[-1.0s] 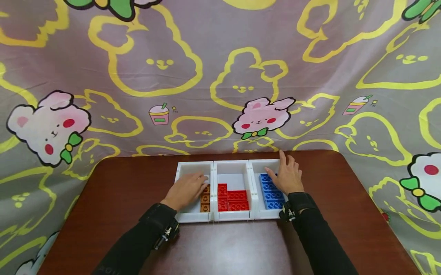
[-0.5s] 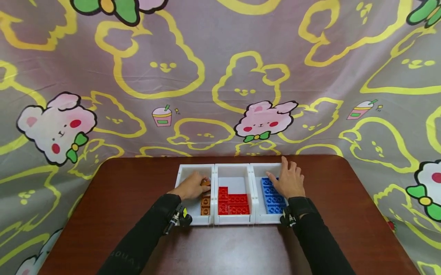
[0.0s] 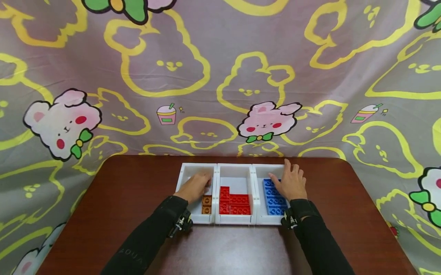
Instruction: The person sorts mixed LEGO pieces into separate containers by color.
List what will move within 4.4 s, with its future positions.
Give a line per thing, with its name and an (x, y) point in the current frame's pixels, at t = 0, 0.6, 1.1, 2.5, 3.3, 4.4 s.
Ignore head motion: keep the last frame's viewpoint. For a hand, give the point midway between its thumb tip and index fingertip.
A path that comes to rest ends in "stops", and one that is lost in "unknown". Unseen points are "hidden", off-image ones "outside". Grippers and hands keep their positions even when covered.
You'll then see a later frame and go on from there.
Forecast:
orange square LEGO brick: (207, 201) (207, 201) (207, 200) (209, 187) stops
orange square LEGO brick: (207, 210) (207, 210) (207, 210) (207, 210) (207, 206) (207, 197)
left hand: (205, 186) (205, 181) (207, 201) (204, 197) (206, 209) (203, 202)

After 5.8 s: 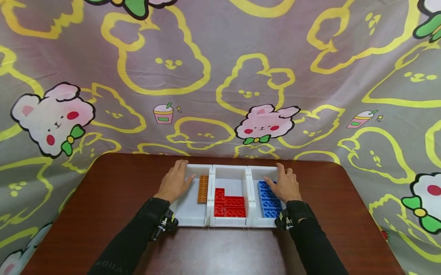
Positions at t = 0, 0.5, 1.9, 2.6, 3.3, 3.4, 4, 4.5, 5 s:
short red LEGO brick: (220, 195) (220, 195) (220, 195) (217, 185) (216, 179) (216, 180) (220, 181) (225, 181) (225, 181)
short red LEGO brick: (219, 209) (219, 209) (219, 209) (219, 209) (219, 209) (219, 209) (219, 209) (218, 205) (223, 177)
right hand: (269, 171) (265, 168) (214, 189) (210, 186) (213, 179) (214, 178) (219, 185) (212, 203) (219, 178)

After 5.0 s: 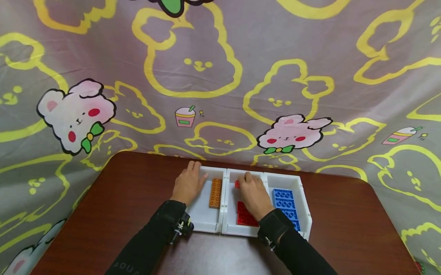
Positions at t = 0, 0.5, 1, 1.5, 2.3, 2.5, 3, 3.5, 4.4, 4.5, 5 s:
long red LEGO brick: (243, 209) (243, 209) (243, 209) (241, 207) (240, 209) (240, 209) (237, 201) (235, 207) (235, 200) stops
right hand: (237, 186) (233, 195) (243, 192) (238, 206) (235, 209) (236, 210) (232, 207) (230, 213) (234, 212) (236, 218) (236, 219)

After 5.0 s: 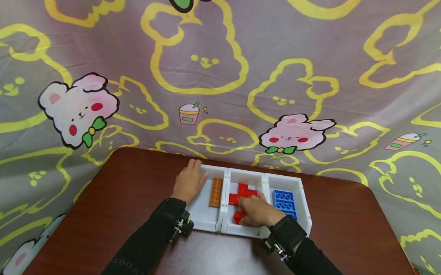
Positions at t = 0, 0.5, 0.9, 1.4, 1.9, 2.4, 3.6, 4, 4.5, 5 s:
short red LEGO brick: (243, 189) (243, 189) (243, 189) (243, 189) (243, 189) (243, 189) (243, 191) (250, 205) (253, 204) (253, 197)
long red LEGO brick: (237, 199) (237, 199) (237, 199) (237, 199) (236, 200) (236, 208) (238, 210) (238, 210) (238, 209) (238, 198)
long red LEGO brick: (240, 217) (235, 210) (235, 210) (235, 219) (236, 219) (236, 219) (236, 219) (236, 219) (236, 219) (237, 209)
right hand: (236, 219) (228, 209) (227, 213) (232, 220) (232, 209) (237, 208) (240, 198) (246, 208) (241, 225) (239, 216)

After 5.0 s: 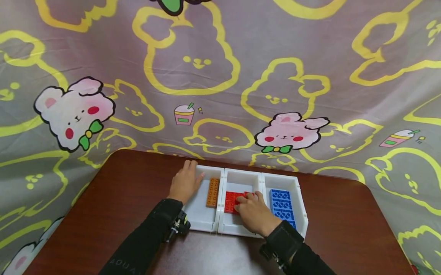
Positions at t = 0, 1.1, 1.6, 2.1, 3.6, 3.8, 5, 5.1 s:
short red LEGO brick: hidden (247, 211) (249, 202) stops
long red LEGO brick: (234, 197) (236, 185) stops
long red LEGO brick: (233, 208) (235, 195) stops
blue LEGO brick: (280, 195) (280, 195) (280, 195) (276, 194) (277, 188) (279, 184) (275, 190) (274, 192)
blue LEGO brick: (282, 205) (282, 205) (282, 205) (282, 205) (277, 201) (276, 196) (269, 194) (269, 194)
right hand: (235, 215) (247, 221) (244, 213) (271, 195) (269, 197) (271, 194) (278, 191) (275, 191)

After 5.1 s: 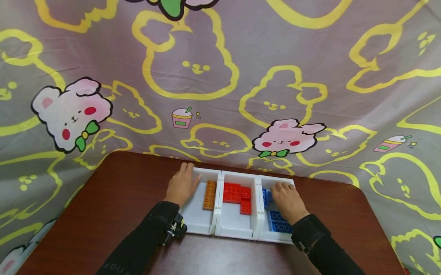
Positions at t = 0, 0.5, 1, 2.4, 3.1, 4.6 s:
blue LEGO brick: (278, 216) (268, 218) (268, 218) (274, 215) (274, 215) (281, 205)
right hand: (272, 195) (256, 208) (254, 209) (273, 200) (269, 196) (275, 208)

